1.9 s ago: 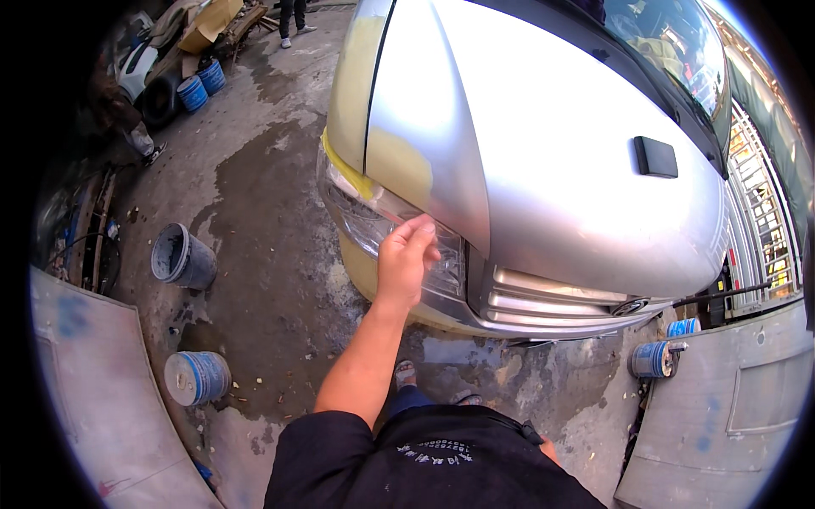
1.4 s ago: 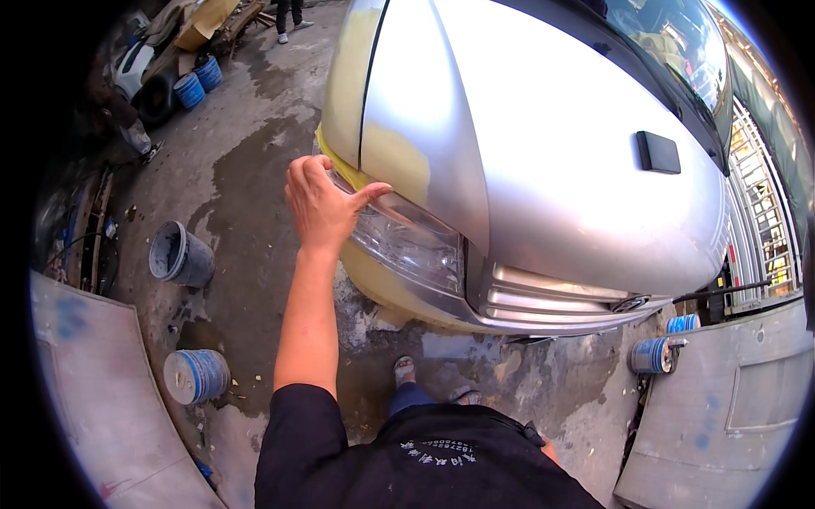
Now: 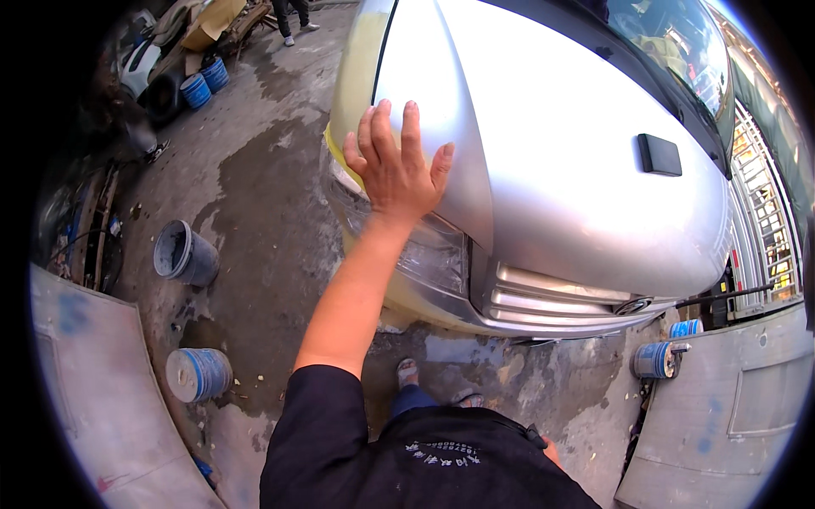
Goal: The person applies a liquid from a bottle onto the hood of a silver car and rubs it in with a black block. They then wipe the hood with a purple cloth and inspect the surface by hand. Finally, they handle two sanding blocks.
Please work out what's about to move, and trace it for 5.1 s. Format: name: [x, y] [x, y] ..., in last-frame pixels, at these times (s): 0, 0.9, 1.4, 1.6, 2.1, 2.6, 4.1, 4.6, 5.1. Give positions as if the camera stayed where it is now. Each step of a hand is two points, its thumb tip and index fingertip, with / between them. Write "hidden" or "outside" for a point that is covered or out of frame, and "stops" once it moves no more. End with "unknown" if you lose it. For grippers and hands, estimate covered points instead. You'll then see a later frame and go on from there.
left hand: [447, 146]/[413, 109] [414, 390]/[405, 394] [397, 339]/[395, 335] [409, 269]/[396, 229] [416, 245]/[409, 193] [387, 219]/[342, 176] [468, 250]/[457, 204] [509, 261]/[494, 205] [492, 237]/[497, 226]

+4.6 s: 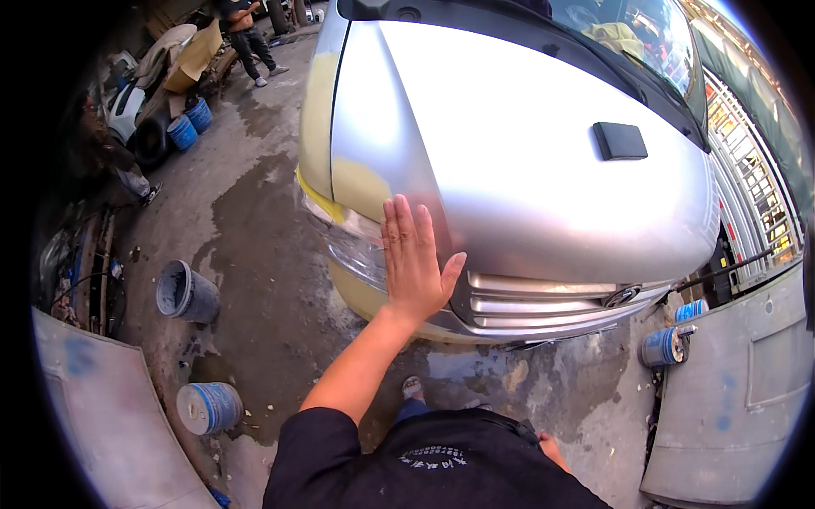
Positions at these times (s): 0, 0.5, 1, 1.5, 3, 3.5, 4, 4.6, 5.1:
left hand: [472, 268]/[446, 218] [449, 248]/[451, 236] [443, 196]/[433, 163] [482, 290]/[476, 287] [582, 398]/[577, 393] [495, 462]/[494, 458] outside/[414, 508] outside/[450, 507] [519, 501]/[517, 496]
right hand: [530, 436]/[529, 439] [529, 435]/[530, 439] [529, 436]/[530, 440] [574, 387]/[569, 378] [624, 382]/[604, 376] [543, 465]/[517, 446] [479, 502]/[439, 493] [530, 485]/[483, 487] [562, 467]/[505, 478]

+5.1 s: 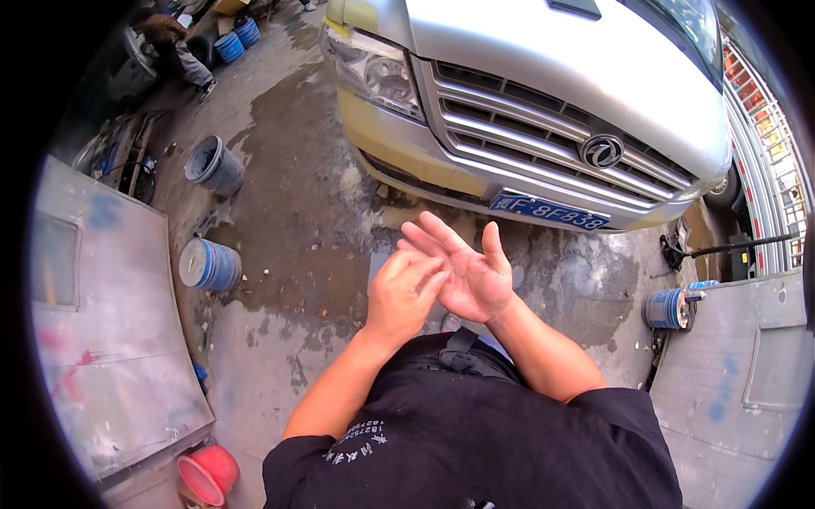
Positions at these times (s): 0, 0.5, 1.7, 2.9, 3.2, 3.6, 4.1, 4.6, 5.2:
left hand: [441, 275]/[439, 262] [431, 271]/[427, 260] [399, 261]/[403, 265] [383, 251]/[365, 215] [411, 274]/[417, 251] [423, 277]/[429, 265] [435, 279]/[425, 272] [440, 283]/[435, 277] [440, 279]/[435, 274]
right hand: [494, 222]/[424, 216] [476, 225]/[411, 222] [465, 224]/[397, 223] [470, 211]/[400, 214] [456, 222]/[386, 236] [451, 227]/[384, 245] [441, 233]/[384, 248] stops

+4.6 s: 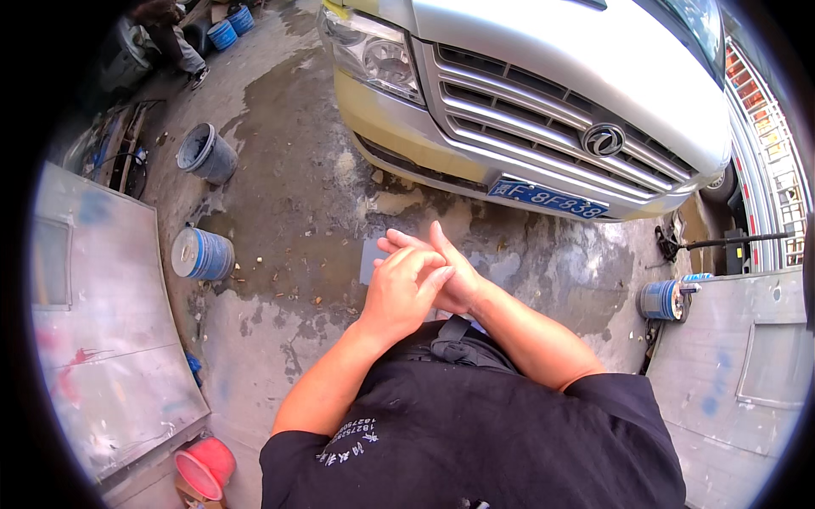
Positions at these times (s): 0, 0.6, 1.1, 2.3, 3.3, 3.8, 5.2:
left hand: [444, 269]/[438, 263] [444, 264]/[438, 260] [447, 278]/[442, 258] [432, 263]/[446, 253] [473, 256]/[465, 193] [428, 262]/[428, 251] [273, 325]/[296, 325]
right hand: [441, 221]/[389, 235] [443, 218]/[388, 233] [444, 215]/[388, 233] [459, 212]/[398, 225] [461, 220]/[436, 213] [446, 274]/[442, 266] [272, 330]/[257, 325]

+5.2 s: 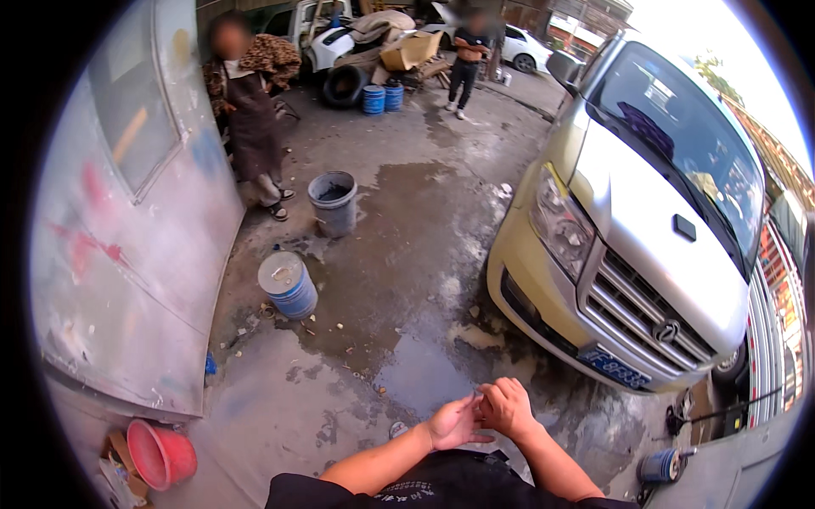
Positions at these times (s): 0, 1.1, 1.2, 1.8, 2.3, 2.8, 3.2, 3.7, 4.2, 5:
left hand: [474, 396]/[496, 402] [307, 421]/[306, 425] [289, 415]/[289, 419] [300, 414]/[299, 421] [296, 409]/[299, 409] [285, 403]/[292, 400] [290, 408]/[290, 417] [291, 396]/[288, 399] [296, 394]/[293, 394] [293, 412]/[294, 414]
right hand: [485, 399]/[482, 391] outside outside outside [420, 499]/[417, 499] outside outside [405, 501]/[400, 505] outside outside

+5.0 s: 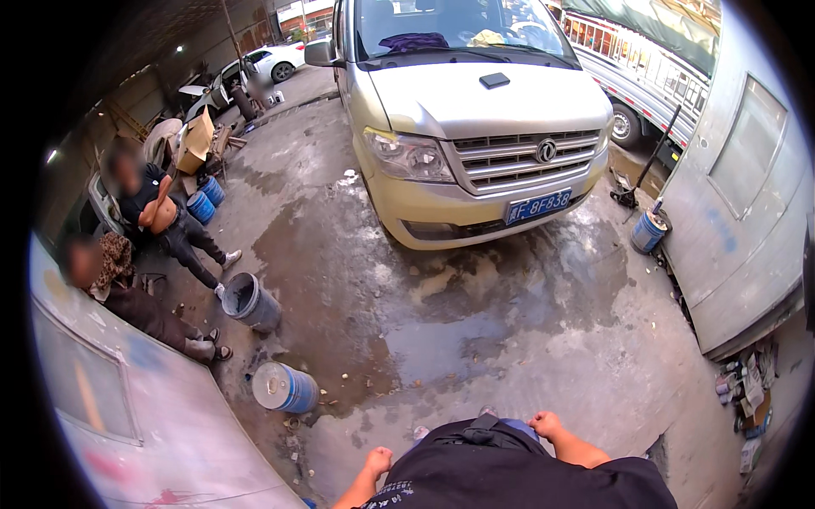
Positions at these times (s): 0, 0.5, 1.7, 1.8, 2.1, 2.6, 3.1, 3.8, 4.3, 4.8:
left hand: [389, 450]/[392, 451] [392, 450]/[393, 453] [420, 334]/[409, 330] [400, 305]/[386, 298] [421, 172]/[400, 165] [415, 126]/[396, 114] [420, 118]/[400, 105] [412, 115]/[393, 104] [474, 143]/[458, 123] [425, 106]/[402, 96]
right hand: [527, 422]/[533, 424] [530, 427]/[534, 431] [580, 405]/[577, 413] [576, 404]/[576, 411] [574, 381]/[573, 383] [581, 347]/[581, 347] [583, 334]/[582, 334] [580, 330]/[580, 331] [577, 337]/[575, 338] [583, 327]/[580, 332]

